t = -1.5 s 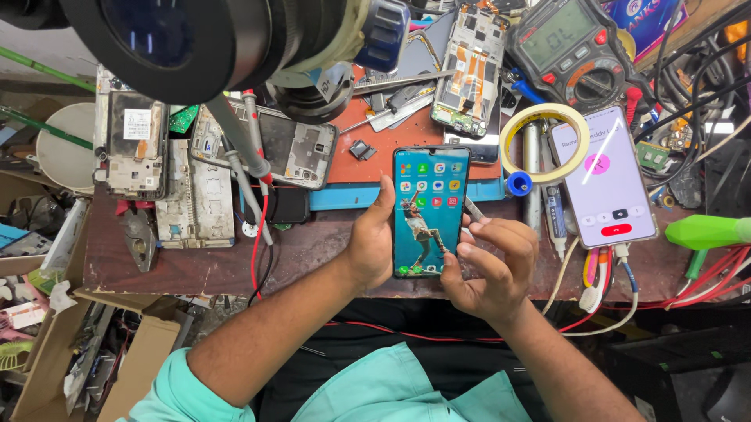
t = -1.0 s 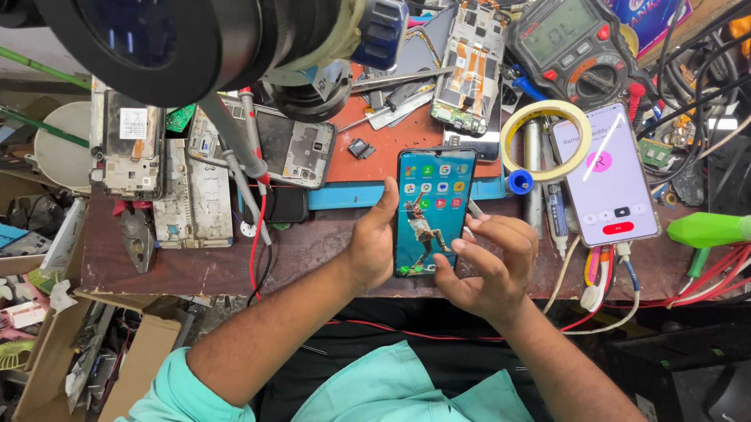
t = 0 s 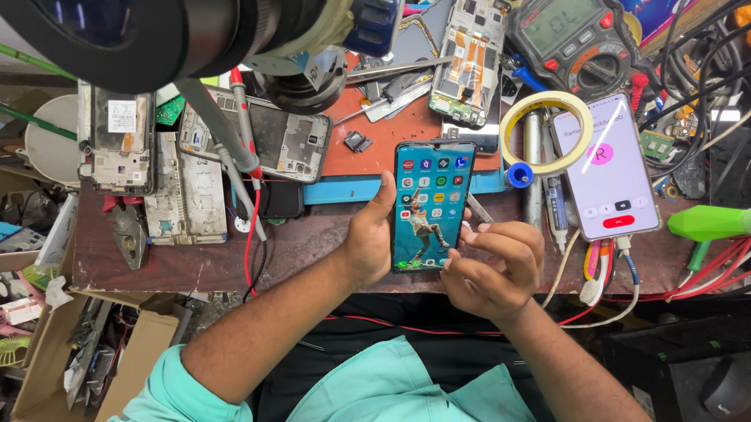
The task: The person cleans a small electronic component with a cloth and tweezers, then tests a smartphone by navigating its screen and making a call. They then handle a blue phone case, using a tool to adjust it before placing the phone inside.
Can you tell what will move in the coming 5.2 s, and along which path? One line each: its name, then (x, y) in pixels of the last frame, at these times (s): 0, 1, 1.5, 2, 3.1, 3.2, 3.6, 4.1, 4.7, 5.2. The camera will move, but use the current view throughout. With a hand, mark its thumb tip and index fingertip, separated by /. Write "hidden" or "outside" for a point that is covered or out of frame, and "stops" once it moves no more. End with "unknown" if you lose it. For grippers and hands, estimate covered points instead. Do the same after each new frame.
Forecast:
smartphone with teal wallpaper: (431, 206) (431, 206) (431, 206) (429, 207) (427, 37) (419, 32) (400, 42) stops
metal tweezers: (480, 211) (480, 210) (479, 211) (478, 211) (464, 190) (463, 189) (459, 187) (457, 186) (433, 211) (468, 200)
white cleaning cloth: hidden hidden hidden hidden (423, 235) (423, 235) (423, 235) (429, 238) (397, 219) (368, 236)
left hand: (379, 171)/(456, 184) (380, 170)/(455, 181) (379, 170)/(455, 180) (380, 171)/(452, 182) (426, 81)/(418, 9) (411, 79)/(413, 7) (450, 302)/(464, 265) (412, 247)/(406, 234) (409, 229)/(402, 200) (405, 217)/(397, 209)
right hand: (451, 251)/(458, 264) (448, 255)/(455, 261) (443, 251)/(450, 262) (451, 260)/(453, 245) (501, 274)/(517, 239) (497, 268)/(515, 237) (474, 230)/(485, 223) (474, 201)/(480, 190) (454, 222)/(455, 206) (469, 211)/(479, 198)

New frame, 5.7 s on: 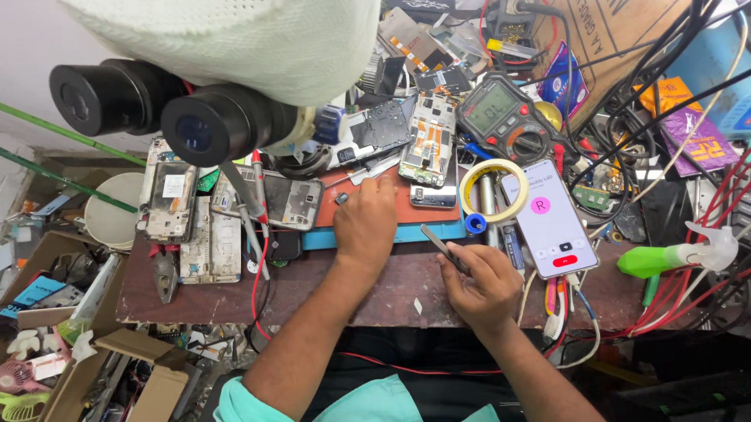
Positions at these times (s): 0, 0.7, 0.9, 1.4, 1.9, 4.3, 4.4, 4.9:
metal tweezers: (444, 249) (439, 249) (440, 247) (441, 248) (434, 235) (428, 253) (421, 248) (384, 222)
blue phone with dark screen: hidden hidden hidden hidden hidden outside (574, 61) (429, 252)
left hand: (390, 195)/(385, 189) (395, 188)/(381, 192) (388, 181)/(387, 185) (390, 195)/(389, 184) (398, 188)/(399, 180) outside (533, 215)/(456, 99) (422, 289)/(389, 220)
right hand: (443, 255)/(452, 245) (440, 256)/(447, 244) (441, 255)/(449, 244) (442, 255)/(449, 244) (440, 246)/(443, 235) (420, 264)/(433, 234) (460, 266)/(467, 233) (429, 253)/(430, 229)

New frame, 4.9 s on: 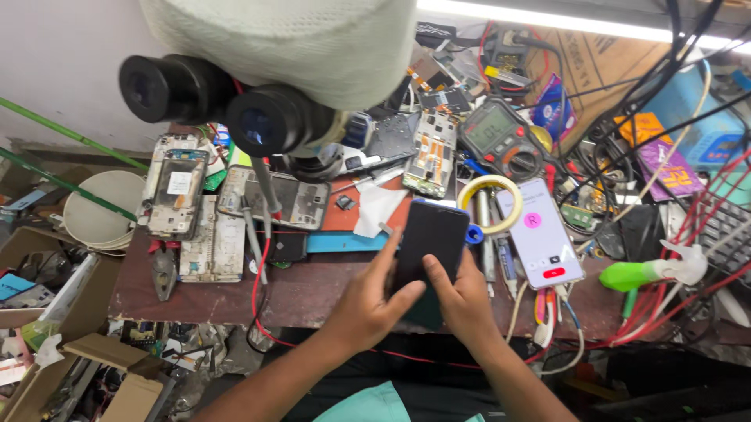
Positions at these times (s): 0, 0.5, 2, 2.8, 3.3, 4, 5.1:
metal tweezers: (387, 230) (387, 230) (387, 230) (446, 245) (512, 220) (524, 269) (530, 278)
blue phone with dark screen: (428, 260) (415, 251) (404, 301) (380, 282) (411, 279) (420, 280) (425, 280)
left hand: (421, 295)/(390, 229) (429, 309)/(399, 222) (405, 306)/(388, 218) (388, 276)/(359, 213) (425, 273)/(403, 203) (440, 276)/(410, 207) (449, 284)/(420, 210)
right hand: (428, 261)/(429, 239) (427, 283)/(424, 251) (412, 285)/(393, 281) (451, 269)/(456, 250) (506, 238)/(502, 220) (463, 261)/(490, 249) (468, 257)/(481, 250)

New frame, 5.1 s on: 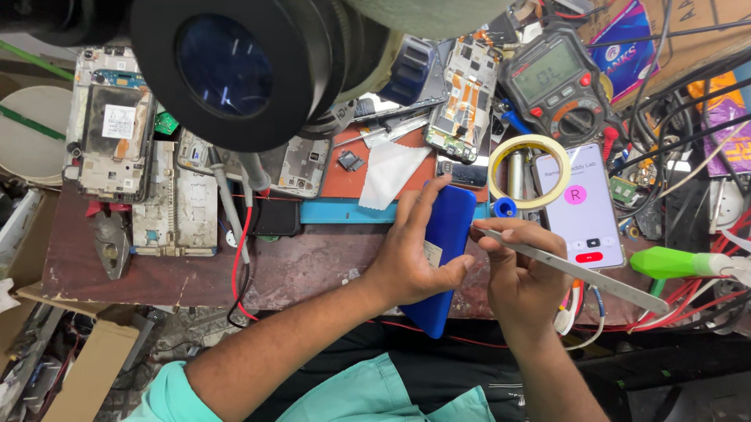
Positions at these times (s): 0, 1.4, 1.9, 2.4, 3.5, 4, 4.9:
metal tweezers: (569, 268) (410, 176) stops
blue phone with dark screen: (440, 260) (441, 245) (457, 219) (448, 250) (425, 263) stops
grey multimeter probe with red lead: (246, 182) (246, 182) (241, 135) (402, 409) (532, 205) (549, 299) (540, 248)
left hand: (468, 266)/(441, 175) (465, 244)/(441, 162) (480, 255)/(450, 165) (481, 256)/(446, 163) (453, 262)/(436, 176) stops
right hand: (494, 237)/(512, 231) (481, 218)/(480, 211) (272, 194)/(242, 168) (411, 351)/(461, 342) (529, 202)/(528, 182) (539, 312)/(564, 280) (498, 242)/(528, 226)

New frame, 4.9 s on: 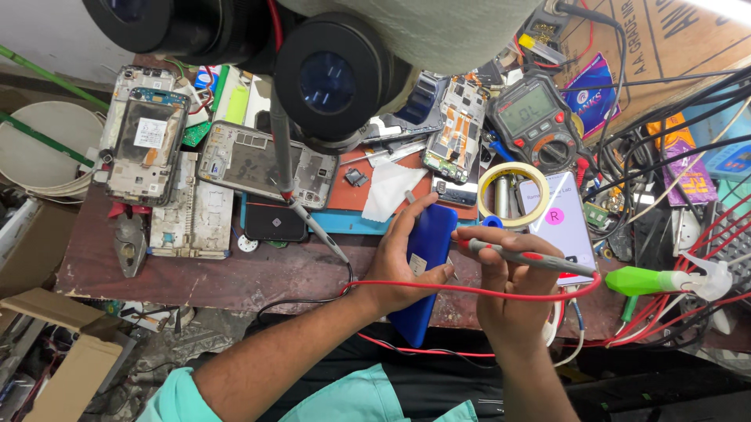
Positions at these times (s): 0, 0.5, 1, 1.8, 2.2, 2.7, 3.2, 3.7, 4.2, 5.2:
blue phone with dark screen: (422, 274) (416, 274) (410, 272) (420, 248) (406, 272) (430, 270) (442, 273) (427, 269) (423, 276) (432, 275)
grey multimeter probe with red lead: (522, 257) (501, 263) (482, 249) (258, 193) (259, 164) stops
grey multimeter probe with black lead: (318, 231) (318, 231) (318, 231) (318, 231) (318, 231) (318, 231) (264, 190) (182, 176) stops
left hand: (450, 273)/(430, 195) (442, 269)/(428, 196) (435, 268)/(423, 196) (434, 272)/(421, 196) (398, 256)/(418, 200) (394, 221)/(408, 196) (281, 249)/(286, 241) (400, 221)/(404, 222) (386, 237)/(383, 238) (394, 225)/(403, 224)
right hand: (486, 252)/(511, 238) (461, 253)/(484, 245) (449, 247)/(450, 244) (277, 230)/(255, 196) (459, 256)/(476, 234) (444, 263)/(428, 241) (456, 263)/(435, 242) (441, 268)/(434, 240) (430, 277)/(428, 251) (442, 273)/(438, 244)

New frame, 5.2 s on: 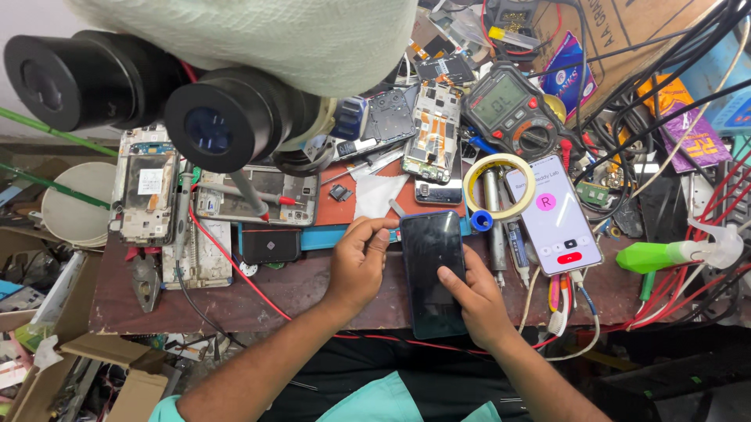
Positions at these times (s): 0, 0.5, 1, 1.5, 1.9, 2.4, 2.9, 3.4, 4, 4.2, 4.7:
metal tweezers: (398, 209) (398, 209) (398, 209) (398, 209) (398, 209) (398, 209) (398, 209) (398, 209) (421, 243) (420, 251) hidden
blue phone with dark screen: (435, 275) (439, 271) (517, 264) (510, 273) (518, 278) (519, 280) (541, 278) (641, 285) (668, 278) (649, 286) (461, 302)
left hand: (388, 231)/(398, 229) (386, 231)/(388, 227) (429, 232)/(429, 230) (435, 219)/(425, 228) (443, 218)/(434, 220) (437, 239)/(432, 234) (437, 235)/(430, 237) (435, 230)/(430, 234) (427, 262)/(426, 254) (425, 262)/(429, 255) (414, 144)/(418, 134)
right hand: (444, 272)/(439, 244) (448, 268)/(444, 240) (528, 272)/(538, 245) (522, 282)/(538, 254) (524, 289)/(543, 257) (526, 290)/(544, 259) (546, 286)/(573, 253) (670, 290)/(634, 238) (689, 288)/(669, 236) (670, 294)/(638, 246) (477, 300)/(455, 265)

